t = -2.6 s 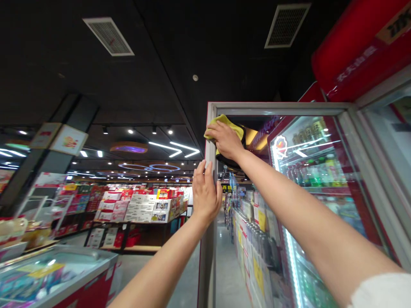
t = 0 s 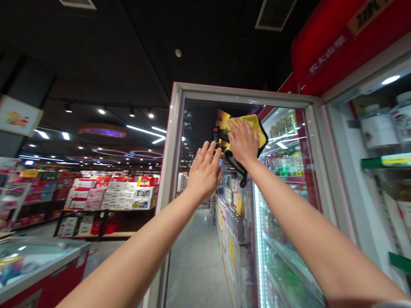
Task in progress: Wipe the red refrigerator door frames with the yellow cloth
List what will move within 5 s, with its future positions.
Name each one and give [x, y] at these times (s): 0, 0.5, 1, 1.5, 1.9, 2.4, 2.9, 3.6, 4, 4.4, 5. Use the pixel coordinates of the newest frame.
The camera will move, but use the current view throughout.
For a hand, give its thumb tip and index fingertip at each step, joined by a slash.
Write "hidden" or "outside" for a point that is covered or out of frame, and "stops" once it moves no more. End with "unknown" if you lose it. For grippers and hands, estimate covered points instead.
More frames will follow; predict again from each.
yellow cloth with black trim: [247, 139] [263, 141] [279, 144] [285, 142] [286, 147] [315, 171] [326, 151] [321, 164] [315, 166] [295, 163] [296, 166]
glass refrigerator door: [247, 221] [249, 218] [251, 218] [251, 216] [246, 211] [243, 212] [247, 216] [250, 218] [251, 219] [252, 220] [252, 223]
left hand: [218, 168]/[220, 151] [225, 168]/[224, 151] [251, 173]/[250, 151] [257, 177]/[250, 150] [256, 174]/[249, 149] [257, 172]/[249, 148] [259, 175]/[252, 148] [259, 176]/[252, 149] unknown
right hand: [231, 135]/[228, 123] [248, 138]/[245, 126] [265, 139]/[260, 127] [271, 137]/[269, 125] [272, 143]/[268, 132] [308, 164]/[298, 153] [313, 146]/[308, 134] [301, 157]/[298, 145] [295, 162]/[290, 151] [282, 160]/[277, 149] [279, 161]/[274, 150]

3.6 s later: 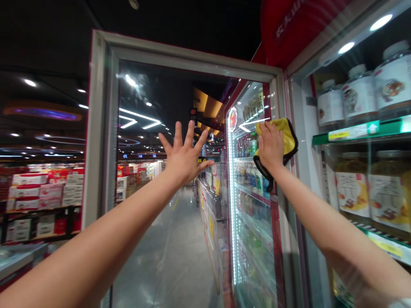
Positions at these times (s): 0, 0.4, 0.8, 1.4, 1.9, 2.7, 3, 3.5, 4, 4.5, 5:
yellow cloth with black trim: [277, 145] [270, 148] [253, 145] [252, 147] [216, 148] [176, 131] [173, 139] [153, 138] [148, 143] [170, 144] [202, 146]
glass refrigerator door: [202, 205] [204, 206] [205, 207] [202, 211] [200, 216] [199, 215] [198, 218] [193, 221] [198, 218] [206, 216] [206, 214]
right hand: [259, 138]/[258, 126] [253, 144]/[250, 133] [241, 142]/[237, 131] [237, 143]/[233, 131] [199, 146]/[194, 134] [158, 132]/[153, 120] [155, 143]/[143, 134] [141, 148]/[122, 145] [134, 156]/[115, 149] [152, 159]/[142, 145] [182, 154]/[177, 139]

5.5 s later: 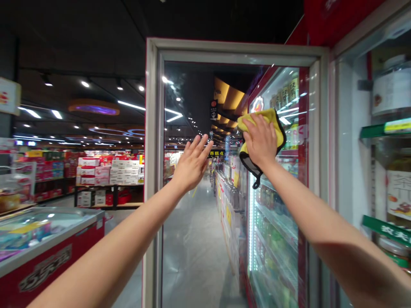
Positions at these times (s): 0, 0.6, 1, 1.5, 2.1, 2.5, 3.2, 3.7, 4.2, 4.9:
yellow cloth with black trim: [261, 137] [288, 148] [295, 140] [304, 136] [308, 140] [310, 146] [292, 164] [264, 163] [257, 165] [230, 156]
glass refrigerator door: [238, 193] [233, 191] [233, 189] [230, 188] [228, 182] [228, 182] [230, 185] [236, 190] [234, 201] [228, 206]
left hand: [207, 160]/[214, 142] [214, 164]/[221, 147] [221, 162]/[225, 143] [226, 165]/[235, 144] [229, 163]/[237, 144] [229, 163]/[234, 146] [227, 164]/[236, 144] [223, 165]/[235, 145] [209, 171]/[219, 156] [168, 180]/[163, 158]
right hand: [245, 136]/[241, 123] [267, 139]/[269, 124] [277, 133]/[280, 118] [285, 134]/[285, 120] [301, 138]/[298, 125] [303, 139]/[299, 127] [279, 160]/[275, 147] [257, 165]/[249, 155] [245, 164]/[238, 152] [213, 157]/[207, 144]

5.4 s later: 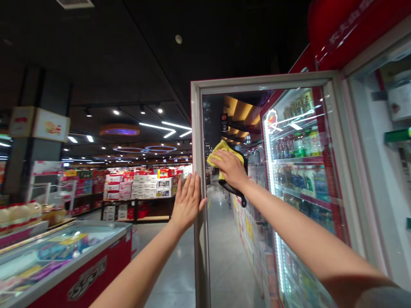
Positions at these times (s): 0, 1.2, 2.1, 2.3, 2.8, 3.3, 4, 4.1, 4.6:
yellow cloth with black trim: [227, 163] [223, 178] [250, 159] [239, 178] [263, 176] [283, 176] [335, 172] [330, 187] [342, 162]
glass refrigerator door: [270, 210] [270, 211] [269, 208] [269, 209] [267, 209] [262, 204] [260, 196] [260, 195] [267, 191]
left hand: [204, 196]/[198, 176] [202, 189]/[198, 169] [208, 178]/[206, 159] [215, 178]/[213, 158] [226, 177]/[230, 158] [254, 182]/[260, 164] [263, 180]/[265, 159] [263, 180]/[266, 158] [263, 178]/[271, 157]
right hand: [218, 166]/[207, 161] [212, 184]/[206, 173] [233, 166]/[230, 153] [228, 181]/[219, 172] [252, 176]/[245, 164] [273, 173]/[267, 159] [322, 164]/[323, 150] [320, 172]/[324, 158] [331, 159]/[323, 145]

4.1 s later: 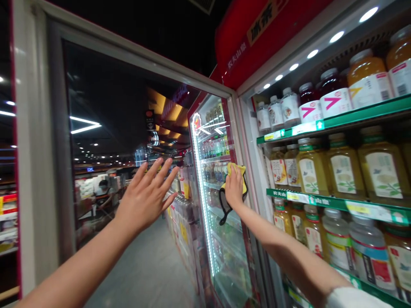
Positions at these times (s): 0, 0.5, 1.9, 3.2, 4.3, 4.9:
yellow cloth with black trim: [234, 185] [240, 164] [202, 189] [131, 248] [160, 258] [207, 215]
glass refrigerator door: [173, 214] [179, 207] [184, 221] [185, 229] [192, 220] [191, 215]
left hand: [178, 194]/[180, 168] [177, 192]/[181, 168] [125, 206]/[146, 183] [47, 238]/[71, 200] [70, 236]/[76, 199] [162, 250]/[171, 212]
right hand: [228, 174]/[230, 162] [234, 162]/[229, 151] [190, 187]/[187, 174] [112, 264]/[81, 263] [150, 271]/[128, 270] [195, 223]/[191, 208]

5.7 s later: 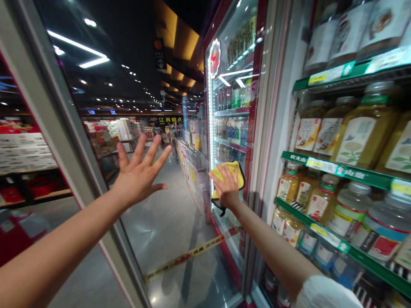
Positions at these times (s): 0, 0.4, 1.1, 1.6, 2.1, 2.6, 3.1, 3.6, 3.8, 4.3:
yellow cloth with black trim: [227, 181] [247, 191] [227, 193] [202, 197] [141, 203] [129, 224] [146, 239] [164, 258] [170, 215] [191, 221]
glass refrigerator door: [186, 154] [189, 152] [182, 162] [188, 167] [184, 169] [171, 175] [173, 171] [179, 171] [183, 170] [191, 169]
left hand: [166, 187]/[172, 147] [172, 187]/[172, 147] [170, 185]/[174, 151] [124, 189]/[135, 156] [74, 180]/[82, 146] [66, 180]/[81, 148] [79, 180]/[84, 146] [94, 183]/[87, 144] [96, 182]/[89, 142] [143, 204]/[140, 168]
right hand: [219, 180]/[214, 169] [243, 188]/[242, 173] [217, 199]/[212, 188] [189, 204]/[184, 191] [137, 211]/[112, 210] [122, 234]/[93, 241] [143, 248]/[115, 259] [155, 265]/[140, 272] [166, 234]/[148, 233] [189, 235]/[175, 233]

